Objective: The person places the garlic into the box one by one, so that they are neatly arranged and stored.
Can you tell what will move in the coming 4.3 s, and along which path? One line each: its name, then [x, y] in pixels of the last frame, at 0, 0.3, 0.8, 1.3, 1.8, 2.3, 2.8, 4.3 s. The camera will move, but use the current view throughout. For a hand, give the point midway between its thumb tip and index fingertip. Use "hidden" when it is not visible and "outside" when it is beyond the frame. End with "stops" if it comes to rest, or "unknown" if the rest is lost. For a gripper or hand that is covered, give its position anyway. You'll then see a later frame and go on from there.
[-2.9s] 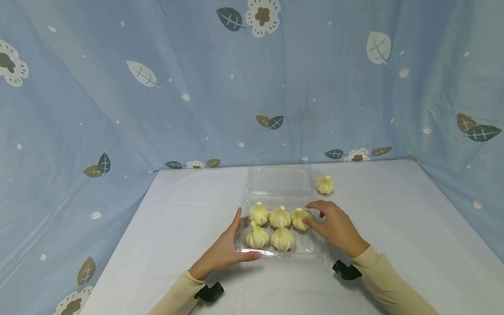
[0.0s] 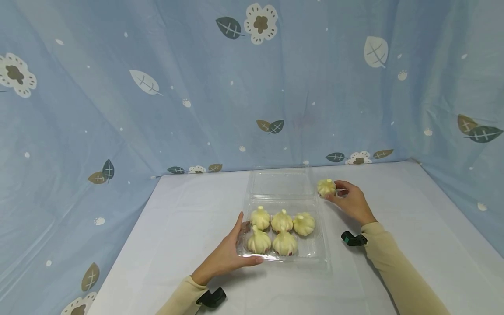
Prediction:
pale yellow garlic bulb: [327, 188] [327, 187] [327, 188] [328, 187] [328, 186] [328, 184] [328, 183] [320, 203]
right hand: [330, 189] [330, 190] [330, 190] [331, 190] [331, 189] [331, 187] [331, 186] [325, 208]

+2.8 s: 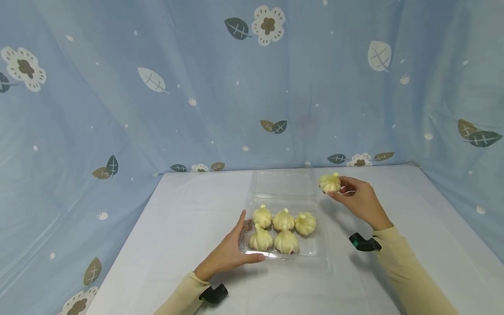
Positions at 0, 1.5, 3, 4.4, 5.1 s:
pale yellow garlic bulb: [330, 183] [323, 202] [310, 230] [307, 238] [308, 242]
right hand: [333, 186] [328, 207] [313, 234] [310, 242] [309, 247]

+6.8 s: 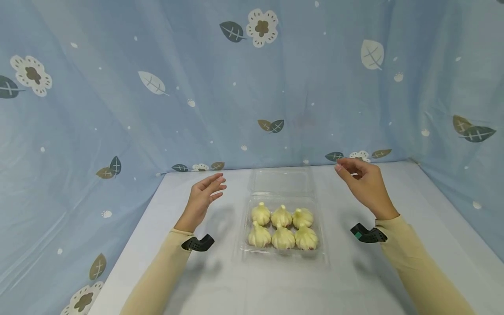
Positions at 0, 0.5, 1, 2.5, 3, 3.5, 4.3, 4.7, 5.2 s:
clear plastic clamshell box: [283, 218] [283, 218] [283, 218] [283, 208] [284, 206] [285, 204] [285, 208] [285, 213] [285, 217]
left hand: [219, 177] [232, 175] [243, 181] [247, 178] [247, 176] [246, 176] [246, 183] [245, 190] [243, 196]
right hand: [336, 165] [328, 161] [318, 178] [313, 174] [315, 171] [317, 171] [321, 181] [322, 190] [324, 201]

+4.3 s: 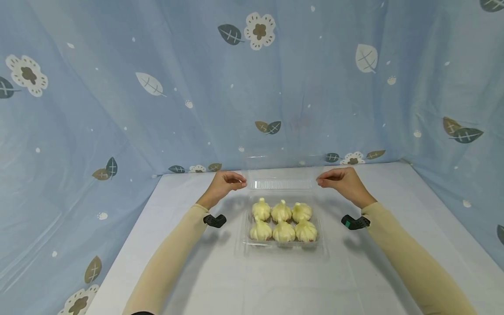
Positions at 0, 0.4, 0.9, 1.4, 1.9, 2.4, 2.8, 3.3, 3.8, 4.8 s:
clear plastic clamshell box: [283, 208] [283, 213] [283, 217] [283, 218] [282, 219] [282, 219] [282, 219] [280, 220] [281, 218] [281, 215]
left hand: [243, 183] [242, 191] [241, 196] [241, 201] [243, 207] [242, 218] [240, 229] [242, 250] [242, 245] [243, 242]
right hand: [318, 181] [319, 190] [320, 201] [320, 206] [320, 215] [320, 223] [321, 223] [320, 240] [322, 248] [319, 244]

